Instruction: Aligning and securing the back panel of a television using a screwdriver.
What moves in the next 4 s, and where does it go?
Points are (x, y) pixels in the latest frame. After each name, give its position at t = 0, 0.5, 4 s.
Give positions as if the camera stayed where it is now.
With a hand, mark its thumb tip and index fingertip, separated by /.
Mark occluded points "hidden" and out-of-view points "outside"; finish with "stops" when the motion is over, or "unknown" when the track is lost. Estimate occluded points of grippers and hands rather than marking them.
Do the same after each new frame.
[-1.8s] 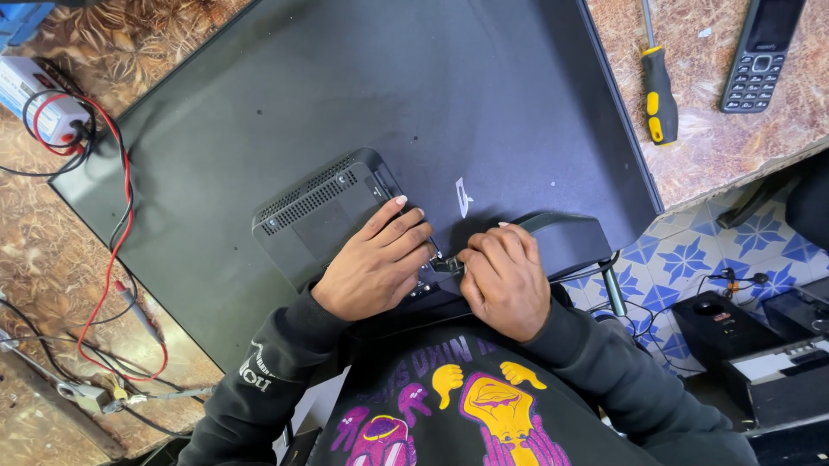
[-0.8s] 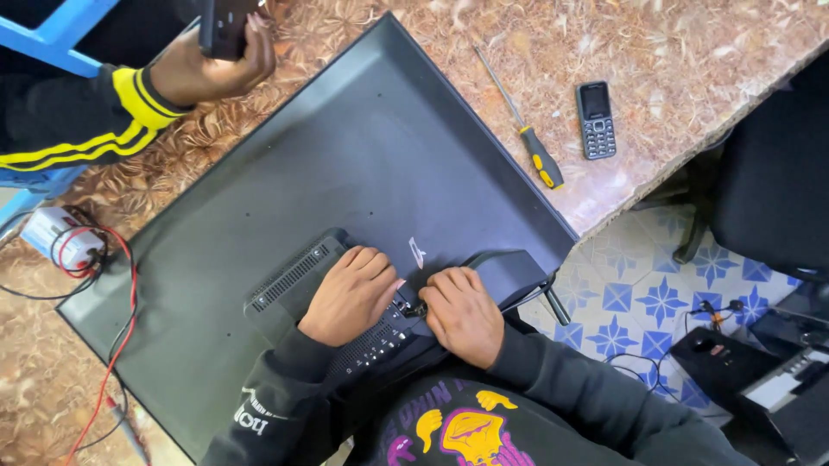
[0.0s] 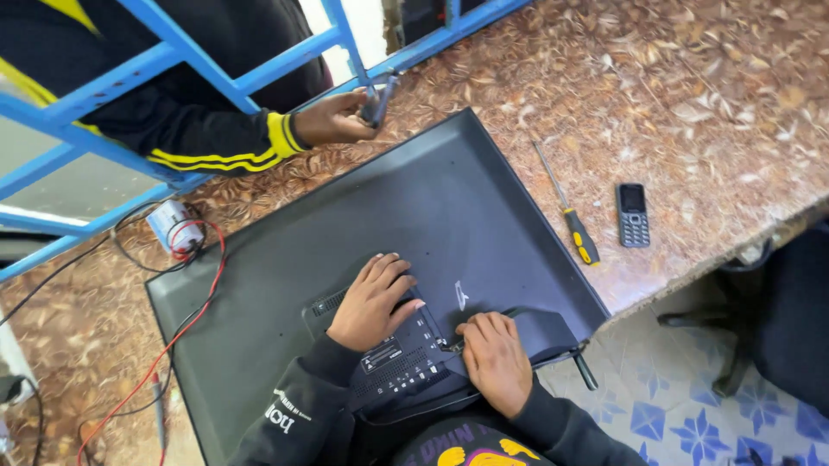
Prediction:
left hand: (422, 302)/(413, 283) (418, 296)/(405, 276) (350, 402)/(312, 360)
right hand: (466, 341)/(458, 334) (468, 339)/(456, 331) (419, 308)/(420, 278)

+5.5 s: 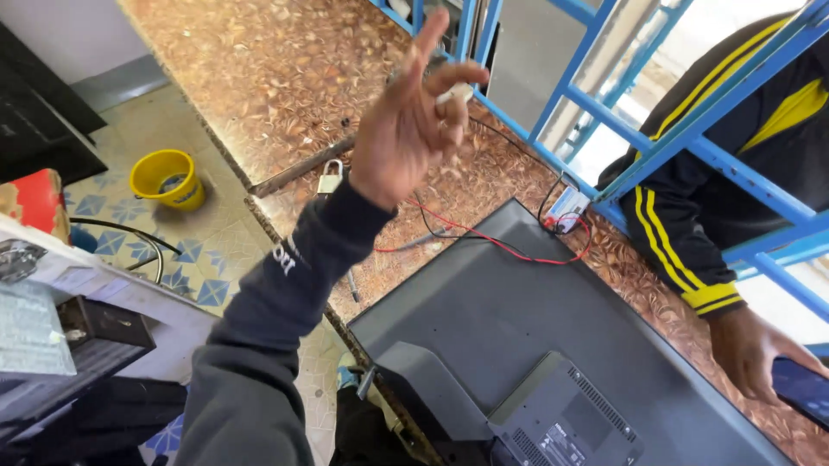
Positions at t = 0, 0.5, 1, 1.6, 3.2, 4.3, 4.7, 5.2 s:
left hand: (414, 60)/(442, 12) (437, 61)/(432, 7) outside outside/(433, 455) (338, 138)/(328, 152) (318, 131)/(309, 139) (318, 132)/(310, 136) (328, 139)/(318, 141)

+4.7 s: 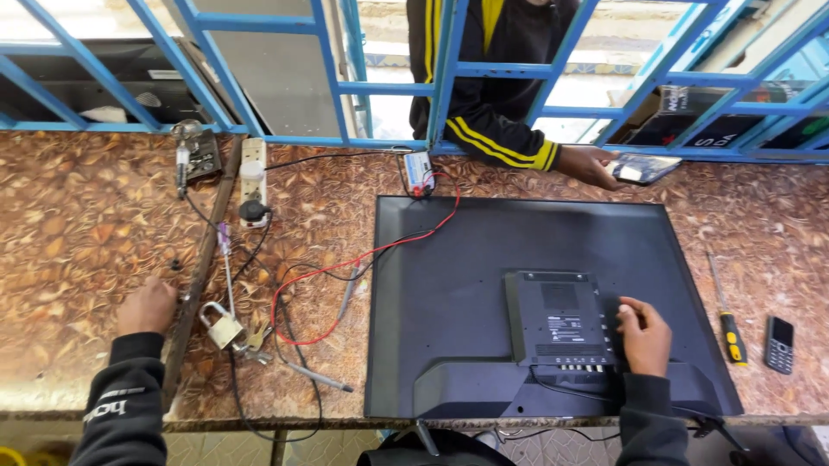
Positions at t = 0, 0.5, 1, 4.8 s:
purple-handled screwdriver: (227, 263) (227, 263) (227, 263) (681, 313)
left hand: (164, 288)/(157, 298) (178, 283)/(168, 294) (185, 286)/(177, 291) (319, 275)/(325, 283)
right hand: (626, 309)/(621, 300) (486, 270)/(480, 260) (236, 290)/(224, 276) (729, 321)/(710, 285)

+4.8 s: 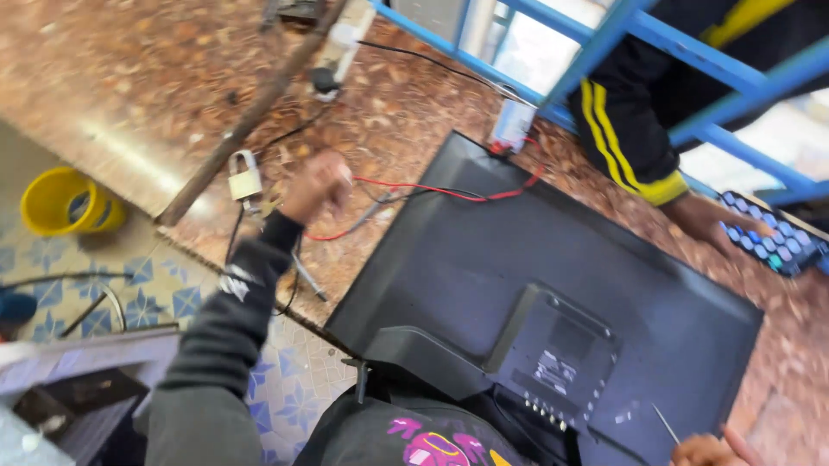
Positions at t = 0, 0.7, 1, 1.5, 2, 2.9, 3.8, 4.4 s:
purple-handled screwdriver: (674, 435) outside outside outside outside outside outside (642, 462)
small silver screw: hidden (495, 284) (500, 296) (488, 296) (485, 300) hidden (530, 337) (540, 352)
left hand: (347, 177)/(350, 188) (492, 275)/(480, 274) (494, 289)/(501, 285) (483, 291)/(484, 296) (484, 298)/(487, 298) (480, 298)/(481, 299) (529, 337)/(533, 339) (538, 343)/(534, 354)
right hand: outside/(731, 430) outside outside outside outside outside outside outside

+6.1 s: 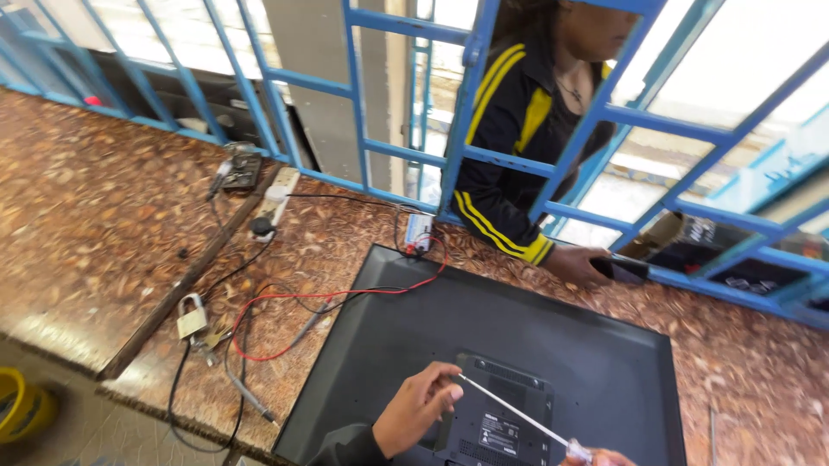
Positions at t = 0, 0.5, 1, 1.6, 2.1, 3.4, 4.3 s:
purple-handled screwdriver: hidden (566, 427) (541, 404) (538, 395) (536, 396) (534, 384) (529, 391)
small silver screw: (460, 375) (491, 370) (481, 353) (483, 346) (486, 340) (487, 336) (472, 347)
left hand: (458, 391)/(464, 379) (486, 454)/(492, 396) (465, 448)/(462, 391) outside/(440, 410) (448, 464)/(462, 425) (464, 454)/(459, 404) (457, 454)/(459, 404)

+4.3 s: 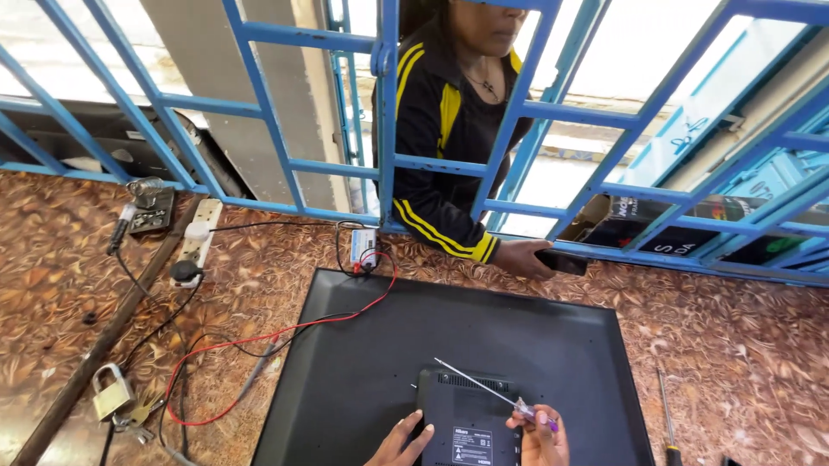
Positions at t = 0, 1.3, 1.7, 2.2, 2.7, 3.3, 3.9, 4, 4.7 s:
purple-handled screwdriver: (499, 395) (531, 395) (533, 399) (530, 379) (503, 361) (530, 374) (473, 345) (465, 342) (440, 344)
small silver screw: (437, 360) (490, 352) (494, 362) (435, 356) (447, 342) hidden hidden hidden hidden
small silver screw: (413, 386) (413, 386) (413, 386) (413, 386) (413, 386) (410, 369) (406, 353) (399, 355) (374, 357)
left hand: outside/(430, 428) outside outside outside/(519, 456) (512, 453)/(519, 451) (400, 373)/(412, 370) (404, 377)/(402, 383) (401, 380)/(399, 378) (370, 370)/(369, 373)
right hand: (542, 416)/(536, 410) (575, 430)/(568, 426) (576, 428)/(565, 423) (576, 374)/(593, 378) (511, 359)/(526, 361) (557, 363)/(566, 381) (499, 330)/(511, 337) (488, 322)/(498, 327) (456, 337)/(464, 328)

